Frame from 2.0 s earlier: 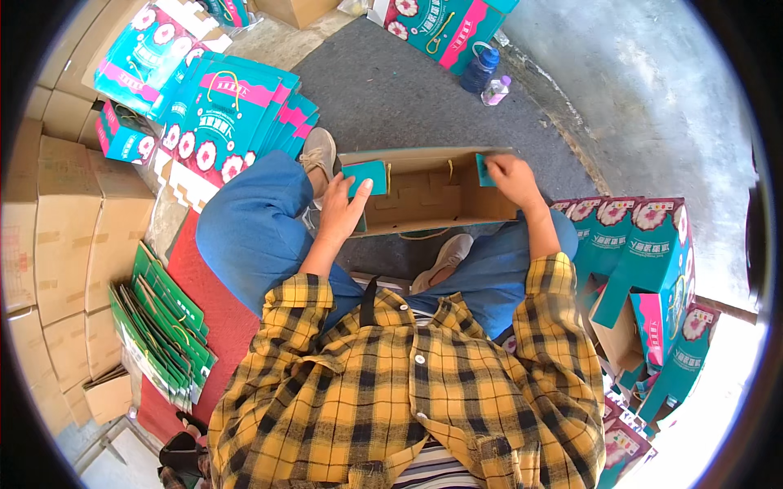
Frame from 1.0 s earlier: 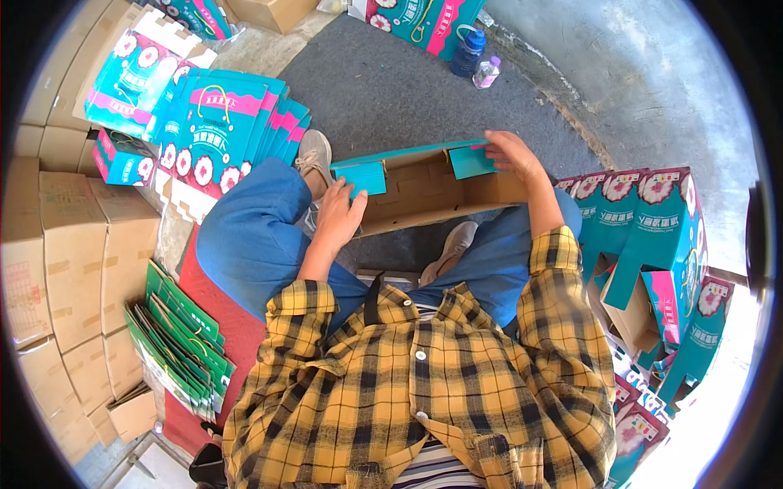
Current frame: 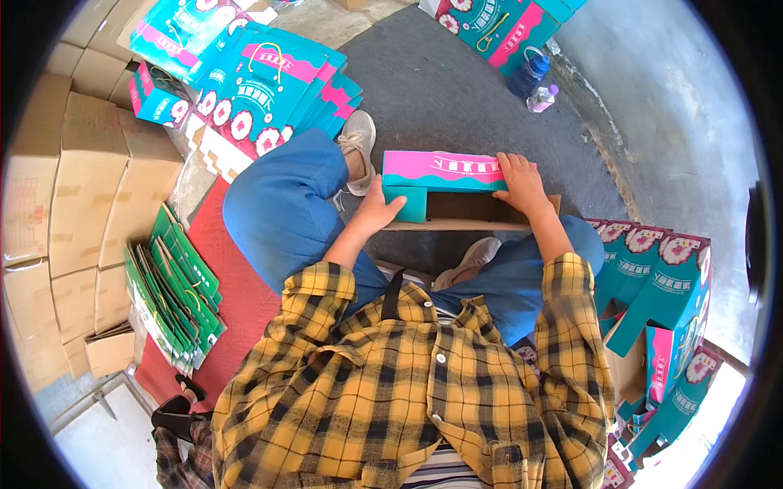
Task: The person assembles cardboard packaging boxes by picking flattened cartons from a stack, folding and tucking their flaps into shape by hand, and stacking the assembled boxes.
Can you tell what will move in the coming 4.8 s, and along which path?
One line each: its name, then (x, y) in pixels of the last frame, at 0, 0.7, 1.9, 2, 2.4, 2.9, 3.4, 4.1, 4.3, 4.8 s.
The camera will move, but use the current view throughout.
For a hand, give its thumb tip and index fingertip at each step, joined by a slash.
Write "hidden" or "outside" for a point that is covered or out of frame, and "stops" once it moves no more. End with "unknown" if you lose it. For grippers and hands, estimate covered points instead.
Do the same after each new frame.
teal and pink cardboard gift box: (450, 189) (459, 192) (607, 175) (650, 228) (704, 320) (697, 322) (713, 321) stops
left hand: (398, 185)/(380, 168) (400, 195)/(382, 167) (486, 166)/(478, 131) (586, 231)/(590, 199) (671, 340)/(708, 306) (596, 318)/(647, 294) (399, 131)/(384, 112) (398, 134)/(380, 121) (401, 133)/(380, 125) (392, 132)/(373, 121)
right hand: (498, 190)/(500, 151) (517, 224)/(522, 206) (637, 274)/(690, 287) (664, 348)/(689, 369) (677, 417)/(673, 419) (674, 429)/(679, 438) (548, 221)/(557, 200) (529, 203)/(530, 185) unknown

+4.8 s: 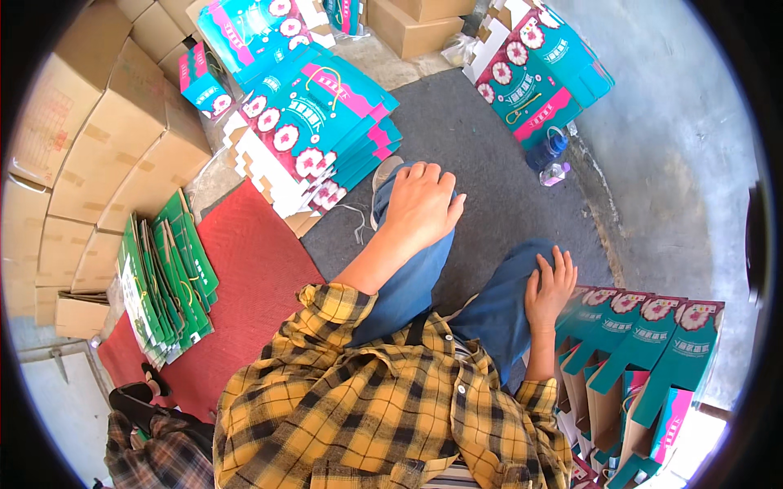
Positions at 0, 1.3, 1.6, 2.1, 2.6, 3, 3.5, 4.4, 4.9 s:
teal and pink cardboard gift box: (679, 373) (679, 373) (679, 373) (666, 410) (668, 409) (664, 404) (650, 409) (661, 429) (661, 429)
stack of assembled teal boxes: (608, 355) (608, 355) (608, 355) (601, 364) (593, 377) (588, 382) (579, 397) (633, 411) (633, 411)
left hand: (460, 195)/(445, 182) (486, 225)/(481, 210) (486, 225)/(481, 209) (485, 237)/(484, 219) (500, 233)/(498, 218) (494, 217)/(491, 202) (464, 192)/(463, 175) (443, 224)/(446, 192) (438, 269)/(437, 237)
right hand: (539, 268)/(542, 254) (574, 279)/(558, 263) (568, 272)/(558, 260) (564, 310)/(565, 308) (550, 330)/(557, 324) (554, 335)/(558, 331) (559, 349)/(561, 350) (571, 235)/(578, 230) (508, 263)/(504, 220)

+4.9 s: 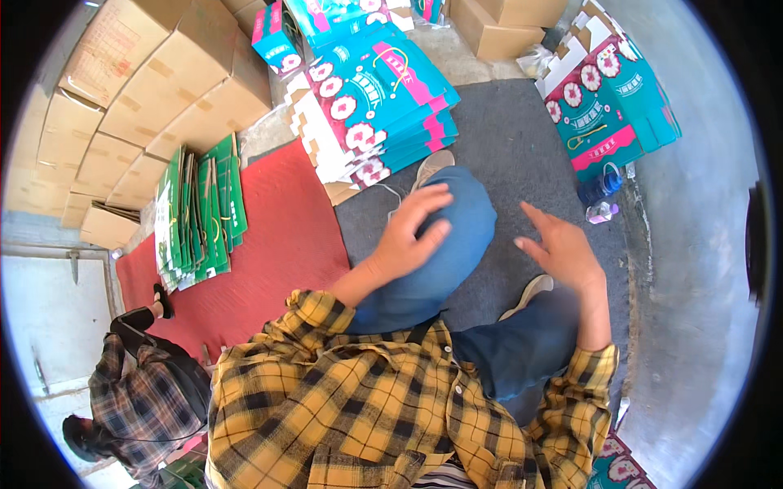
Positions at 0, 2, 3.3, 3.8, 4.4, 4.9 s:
teal and pink cardboard gift box: (367, 92) (537, 217) (513, 248) (521, 209) (528, 240) (529, 246)
left hand: (451, 230)/(456, 199) (496, 263)/(501, 255) (492, 244)/(500, 225) (515, 222)/(511, 220) (486, 248)/(521, 238) (487, 273)/(529, 259)
right hand: (519, 245)/(522, 205) (616, 212)/(592, 200) (565, 220)/(565, 219) (538, 214)/(569, 204) (588, 228)/(594, 214) (607, 223)/(620, 208)

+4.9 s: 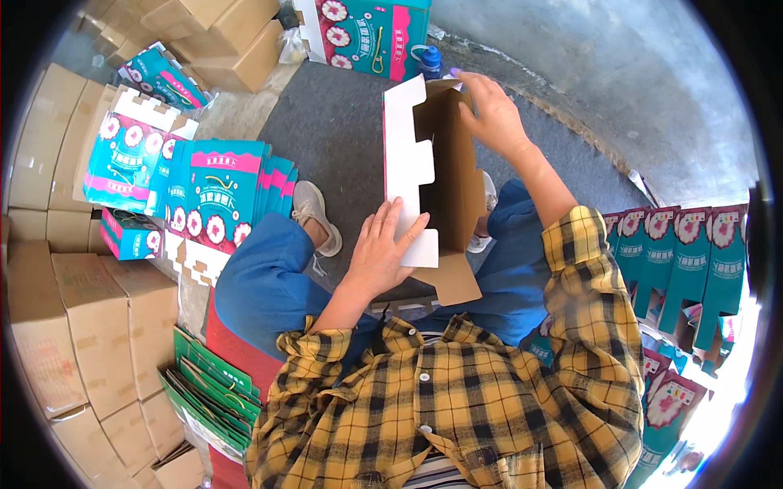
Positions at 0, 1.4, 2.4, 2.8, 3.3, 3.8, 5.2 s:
teal and pink cardboard gift box: (431, 183) (439, 179) (400, 191) (405, 196) (410, 195) (423, 213) (410, 202)
left hand: (411, 256)/(428, 213) (449, 251)/(449, 223) (386, 231)/(356, 211) (416, 246)/(396, 220) (327, 228)/(322, 218) (337, 230)/(356, 230) (364, 225)/(344, 215)
right hand: (465, 99)/(462, 72) (451, 101)/(456, 104) (458, 140)/(453, 135) (464, 189)/(438, 161) (469, 109)/(472, 109) (461, 122)/(456, 140) (453, 163)/(459, 158)

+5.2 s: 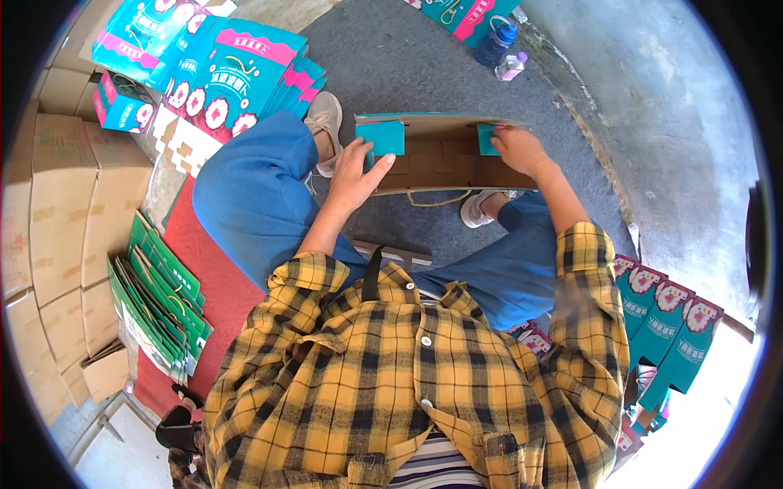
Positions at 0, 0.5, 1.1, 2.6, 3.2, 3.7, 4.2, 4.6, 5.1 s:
teal and pink cardboard gift box: (440, 153) (453, 157) (440, 155) (456, 153) (588, 149) (559, 225) (568, 238) (575, 259) (578, 258)
left hand: (390, 156)/(368, 139) (381, 158)/(368, 143) (379, 150)/(364, 129) (373, 155)/(362, 148) (476, 123)/(467, 95) (506, 210)/(497, 212) (492, 200)/(482, 218) (438, 198)/(430, 205) (405, 225)/(400, 205)
right hand: (496, 136)/(500, 134) (515, 112)/(515, 124) (487, 155)/(481, 114) (485, 155)/(503, 141) (579, 164)/(595, 154) (540, 291)/(553, 289) (511, 234)/(541, 227) (519, 239)/(550, 232) (542, 235)/(566, 233)

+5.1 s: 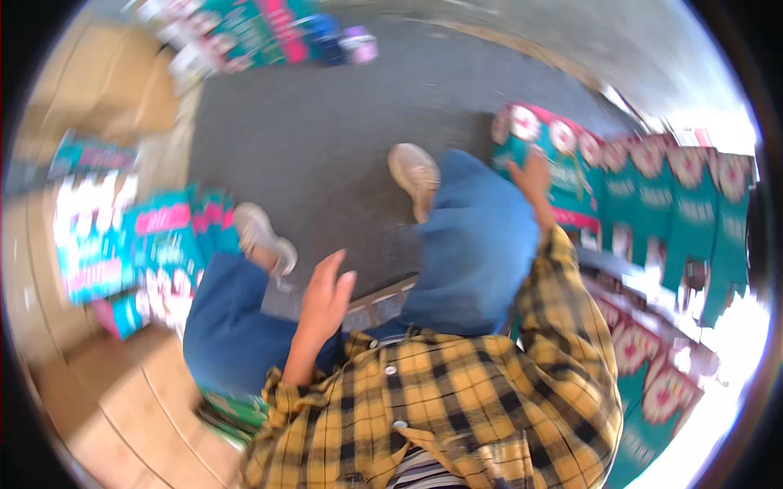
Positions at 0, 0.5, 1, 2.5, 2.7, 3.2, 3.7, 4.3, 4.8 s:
teal and pink cardboard gift box: (551, 169) (404, 285) stops
teal and pink cardboard gift box: (165, 251) (165, 251) (165, 251) (109, 210) (198, 125) (281, 126) (351, 179) (363, 173) (316, 82)
left hand: (350, 271)/(341, 252) (391, 312)/(385, 277) (221, 303)/(227, 278) (134, 256)/(145, 249) (184, 209)/(189, 195) (287, 210)/(288, 200) (341, 242)/(332, 224) (337, 247)/(333, 229) (310, 226)/(276, 216)
right hand: (510, 159)/(533, 141) (420, 106)/(403, 71) (385, 155)/(366, 136) (386, 137)/(364, 112) (379, 120)/(361, 92) unknown

